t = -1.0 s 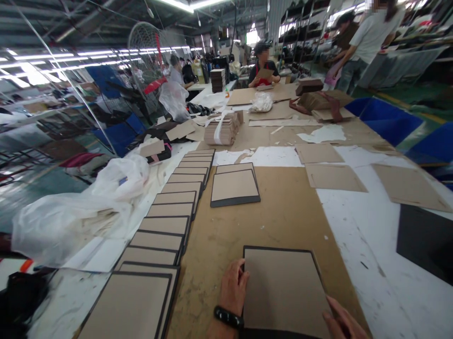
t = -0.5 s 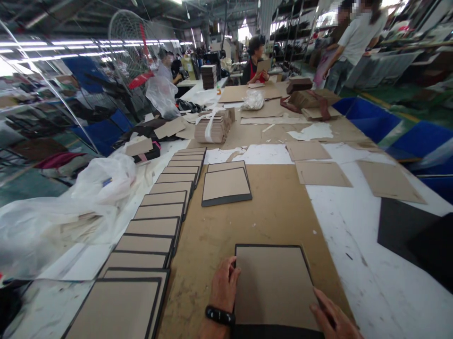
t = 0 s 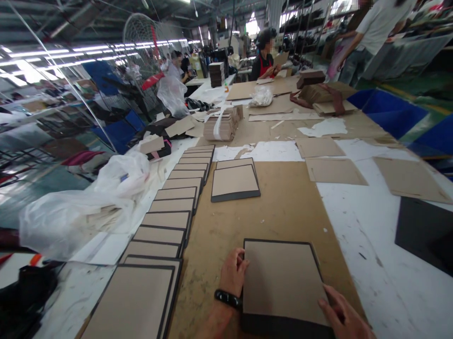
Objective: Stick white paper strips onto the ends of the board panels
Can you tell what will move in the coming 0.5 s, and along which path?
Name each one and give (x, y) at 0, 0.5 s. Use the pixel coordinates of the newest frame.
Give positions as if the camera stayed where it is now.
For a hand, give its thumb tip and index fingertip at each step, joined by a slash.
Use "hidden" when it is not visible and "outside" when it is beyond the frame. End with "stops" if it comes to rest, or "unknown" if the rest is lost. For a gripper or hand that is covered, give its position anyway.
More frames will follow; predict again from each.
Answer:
left hand: (245, 261)/(245, 254) (262, 294)/(260, 273)

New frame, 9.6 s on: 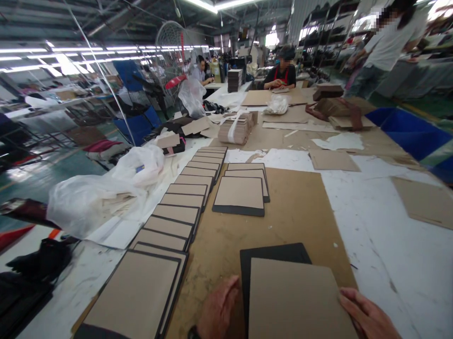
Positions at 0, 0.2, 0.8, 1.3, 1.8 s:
tan board panel: hidden (288, 298) (286, 288) stops
left hand: (238, 294)/(246, 282) (243, 295)/(244, 281) (244, 281)/(246, 268) stops

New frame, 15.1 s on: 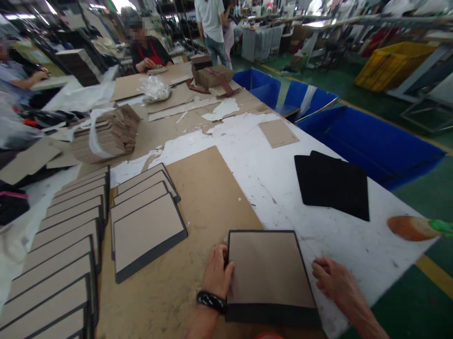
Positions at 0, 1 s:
tan board panel: (268, 268) (221, 284)
black backing sheet: (273, 315) (227, 329)
left hand: (230, 264)/(229, 253) (180, 294)/(179, 285)
right hand: (312, 263)/(310, 267) (251, 261)/(251, 257)

